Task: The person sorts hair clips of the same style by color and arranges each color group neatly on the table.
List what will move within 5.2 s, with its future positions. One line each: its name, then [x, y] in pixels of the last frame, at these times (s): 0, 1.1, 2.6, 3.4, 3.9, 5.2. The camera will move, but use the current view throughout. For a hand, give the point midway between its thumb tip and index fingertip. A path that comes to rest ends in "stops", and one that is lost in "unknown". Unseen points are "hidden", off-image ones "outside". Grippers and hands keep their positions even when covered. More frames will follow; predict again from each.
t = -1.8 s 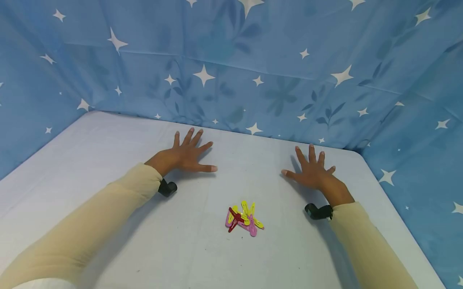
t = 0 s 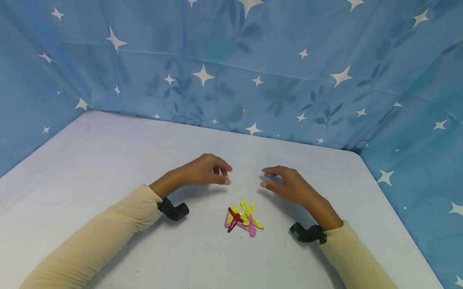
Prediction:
yellow snap hair clip: [232, 214] [232, 214] [231, 212] [230, 199] [227, 192] [226, 179]
yellow snap hair clip: [245, 209] [245, 209] [243, 209] [251, 204] [256, 196] [255, 180]
left hand: [233, 177] [240, 201] [240, 209] [239, 197] [238, 189] [233, 174]
right hand: [266, 179] [250, 203] [248, 206] [251, 198] [257, 191] [258, 175]

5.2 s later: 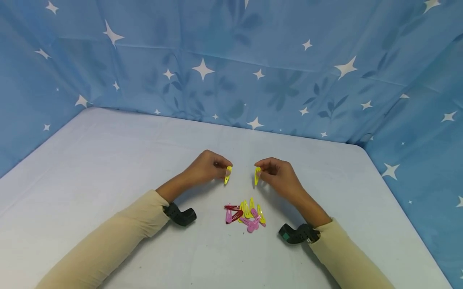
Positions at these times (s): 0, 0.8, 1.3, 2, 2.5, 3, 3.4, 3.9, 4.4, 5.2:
yellow snap hair clip: [228, 175] [231, 161] [233, 156] stops
yellow snap hair clip: [257, 177] [260, 160] [256, 158] [249, 157] [246, 157] [244, 158] [242, 156] stops
left hand: [234, 171] [237, 157] [238, 152] [240, 147] [237, 146] [238, 150] stops
right hand: [260, 171] [265, 154] [261, 152] [254, 152] [250, 152] [247, 153] [246, 150] [247, 147] [249, 148] [253, 155]

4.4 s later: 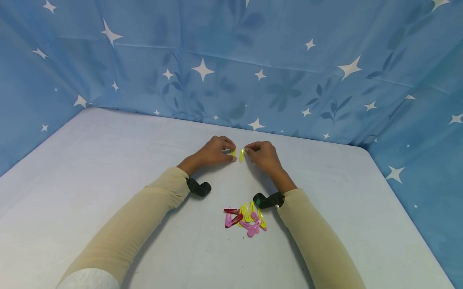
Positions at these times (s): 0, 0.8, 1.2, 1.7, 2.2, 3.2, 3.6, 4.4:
right hand: [250, 149] [254, 156] [251, 162] [248, 177] [247, 184] [244, 201] [243, 205] [246, 211]

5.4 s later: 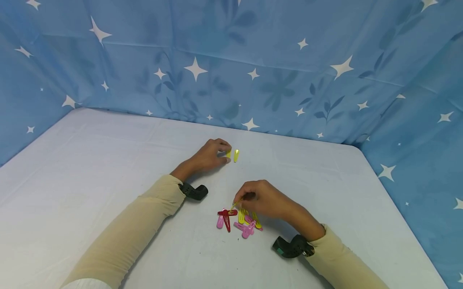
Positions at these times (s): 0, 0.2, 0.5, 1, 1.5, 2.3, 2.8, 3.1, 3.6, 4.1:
yellow snap hair clip: [233, 208] [231, 209] [233, 200] [238, 186] [239, 189] [248, 183] [249, 178] [250, 172] [250, 161] [249, 160]
right hand: [239, 206] [239, 208] [238, 199] [242, 188] [243, 192] [250, 181] [251, 174] [252, 168] [253, 157] [252, 155]

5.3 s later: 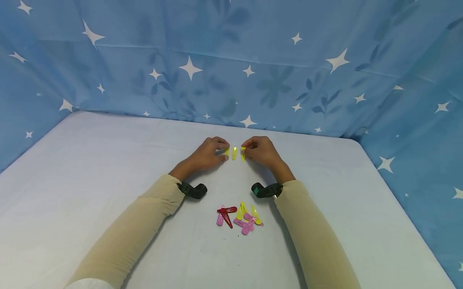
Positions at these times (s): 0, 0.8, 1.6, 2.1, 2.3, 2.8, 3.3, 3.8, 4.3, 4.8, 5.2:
right hand: [247, 150] [246, 149] [253, 153] [253, 165] [252, 171] [245, 188] [246, 198] [245, 202] [242, 206] stops

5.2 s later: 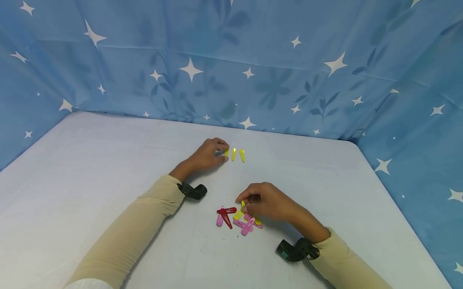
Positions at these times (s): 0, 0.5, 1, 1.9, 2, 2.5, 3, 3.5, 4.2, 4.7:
yellow snap hair clip: [244, 206] [249, 198] [248, 195] [253, 184] [255, 181] [253, 176] [254, 169] [248, 162] [251, 157] [250, 156]
right hand: [243, 207] [248, 193] [249, 191] [253, 178] [254, 176] [253, 170] [254, 162] [249, 155] [253, 151] [252, 150]

